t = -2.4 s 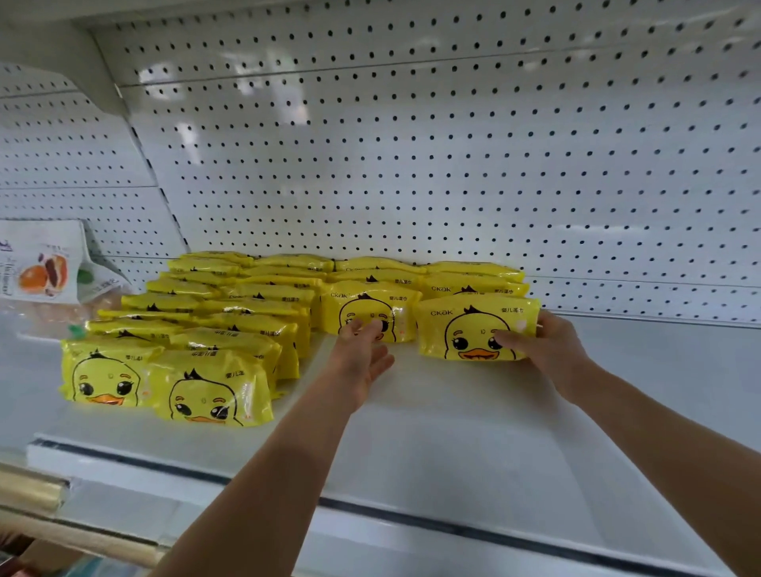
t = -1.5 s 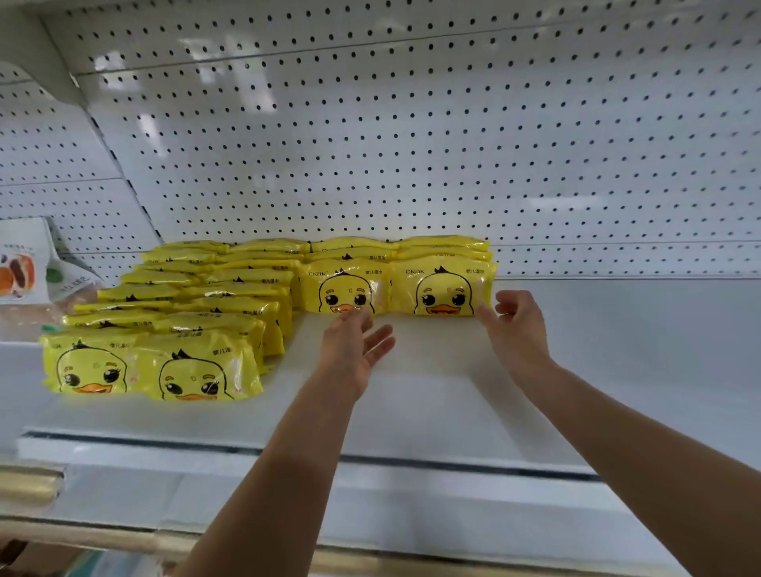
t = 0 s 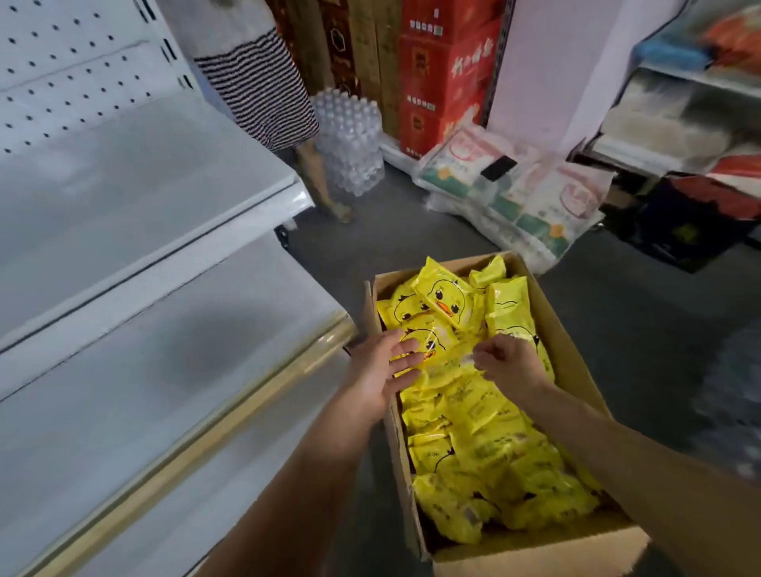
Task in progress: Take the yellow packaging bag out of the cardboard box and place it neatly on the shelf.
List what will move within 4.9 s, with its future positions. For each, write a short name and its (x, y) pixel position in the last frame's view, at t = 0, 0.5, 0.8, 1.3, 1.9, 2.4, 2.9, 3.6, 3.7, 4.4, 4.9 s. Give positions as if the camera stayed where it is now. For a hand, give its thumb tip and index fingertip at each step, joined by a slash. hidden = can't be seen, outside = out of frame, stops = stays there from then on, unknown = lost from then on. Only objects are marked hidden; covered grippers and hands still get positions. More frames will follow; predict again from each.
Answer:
yellow duck-print bag: (518, 339) (512, 335) (504, 351) (483, 373) (198, 483) outside outside outside outside outside outside
yellow duck-print bag: (445, 293) (447, 288) (446, 291) (395, 334) (129, 485) outside hidden outside outside outside outside
left hand: (401, 335)/(406, 335) (450, 296)/(433, 305) (439, 291)/(434, 301) (384, 319)/(385, 326) (98, 429)/(156, 433) outside unknown
right hand: (476, 360)/(473, 362) (525, 350)/(537, 333) (500, 358)/(523, 353) (477, 371)/(481, 352) (203, 464)/(208, 439) outside outside outside outside outside outside

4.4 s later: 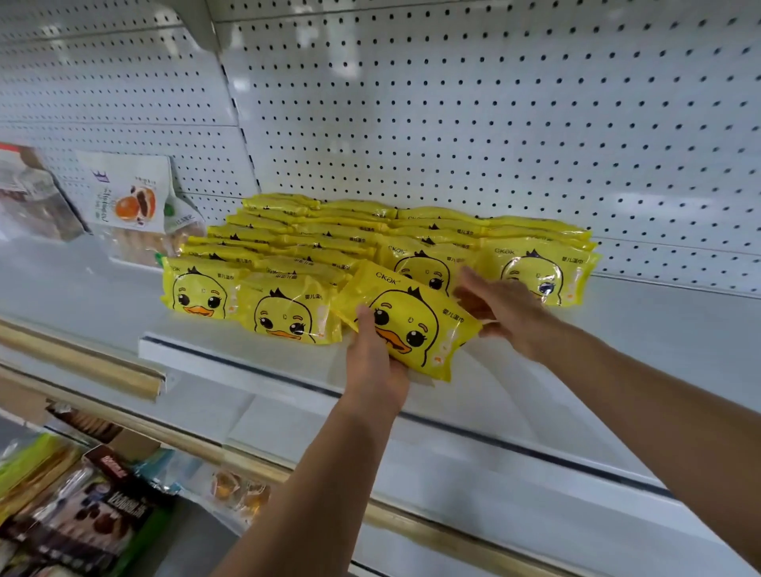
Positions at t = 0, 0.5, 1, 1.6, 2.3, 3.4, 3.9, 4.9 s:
yellow duck-print bag: (405, 319) (527, 292) (532, 283) stops
left hand: (368, 307)/(386, 306) (416, 269)/(417, 277) (411, 264)/(417, 267) (438, 308)/(444, 308) outside outside outside outside
right hand: (455, 275)/(456, 299) (560, 311)/(563, 303) (562, 288)/(582, 294) (596, 309)/(611, 303) outside outside outside outside

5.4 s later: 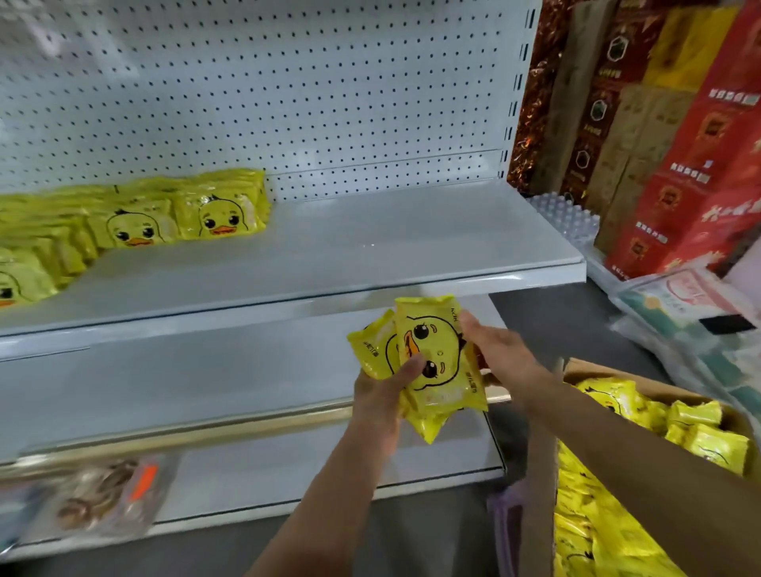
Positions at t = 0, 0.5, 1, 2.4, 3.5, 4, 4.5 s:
yellow duck-print bag: (438, 355) (253, 368) (134, 312) (133, 233) stops
yellow duck-print bag: (390, 363) (190, 371) (64, 343) outside (192, 229) (222, 219) (215, 222)
left hand: (431, 363)/(415, 346) (208, 343)/(229, 344) (79, 313)/(82, 313) outside (169, 223)/(161, 222) (161, 241)/(124, 197) (167, 239)/(125, 192)
right hand: (455, 317)/(448, 339) (219, 334)/(223, 341) (143, 317)/(166, 312) (135, 229)/(173, 211) (220, 219)/(228, 222) (231, 220)/(239, 210) (224, 217)/(246, 211)

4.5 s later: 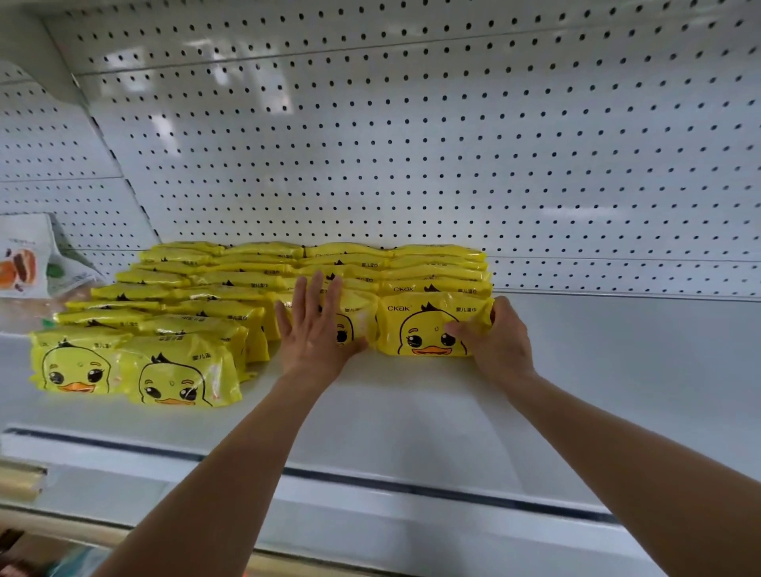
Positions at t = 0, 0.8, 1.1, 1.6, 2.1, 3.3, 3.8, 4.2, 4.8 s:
yellow duck-print bag: hidden hidden outside outside outside outside outside outside (462, 510)
yellow duck-print bag: hidden hidden outside outside outside outside outside outside (357, 576)
left hand: (366, 335)/(331, 271) (503, 435)/(501, 425) outside outside outside outside outside outside (330, 561)/(334, 548)
right hand: (449, 322)/(475, 315) (627, 467)/(622, 472) outside outside outside outside outside outside (512, 567)/(520, 540)

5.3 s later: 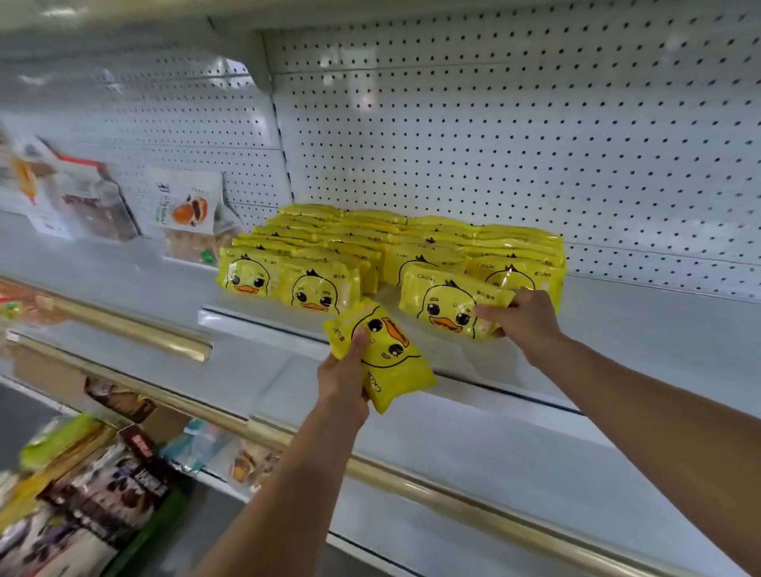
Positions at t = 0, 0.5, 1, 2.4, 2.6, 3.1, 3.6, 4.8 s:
yellow duck-print bag: (454, 302) (419, 282) stops
yellow duck-print bag: (380, 353) (371, 332) (394, 333) (522, 297) (518, 296) stops
left hand: (368, 331)/(367, 335) (357, 312)/(357, 315) (386, 309)/(387, 309) (500, 268)/(491, 263) (494, 265)/(487, 259) (492, 273)/(495, 268) (594, 398)/(597, 402) outside
right hand: (474, 312)/(484, 312) (433, 280)/(462, 271) (439, 258)/(456, 250) (534, 314)/(547, 299) (531, 310)/(547, 299) (556, 310)/(580, 302) (669, 424)/(673, 424) outside

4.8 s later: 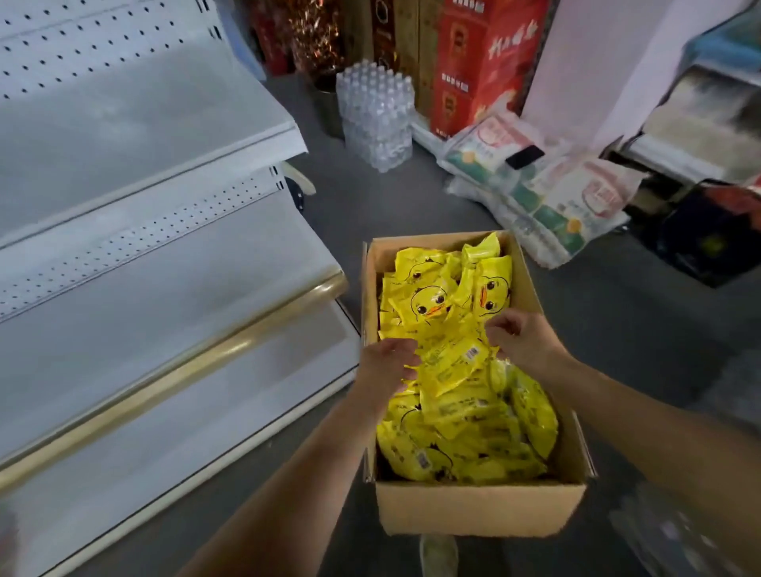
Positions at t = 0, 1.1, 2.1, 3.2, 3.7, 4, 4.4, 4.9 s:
yellow duck-print bag: hidden (498, 338) (291, 336) outside outside outside outside outside
yellow duck-print bag: (454, 363) (465, 368) (202, 336) outside outside outside outside outside
left hand: (413, 352)/(419, 352) (472, 374)/(455, 368) (247, 308)/(250, 313) outside outside outside outside outside
right hand: (491, 332)/(486, 335) (502, 353)/(498, 349) (299, 302)/(297, 305) outside outside outside outside outside

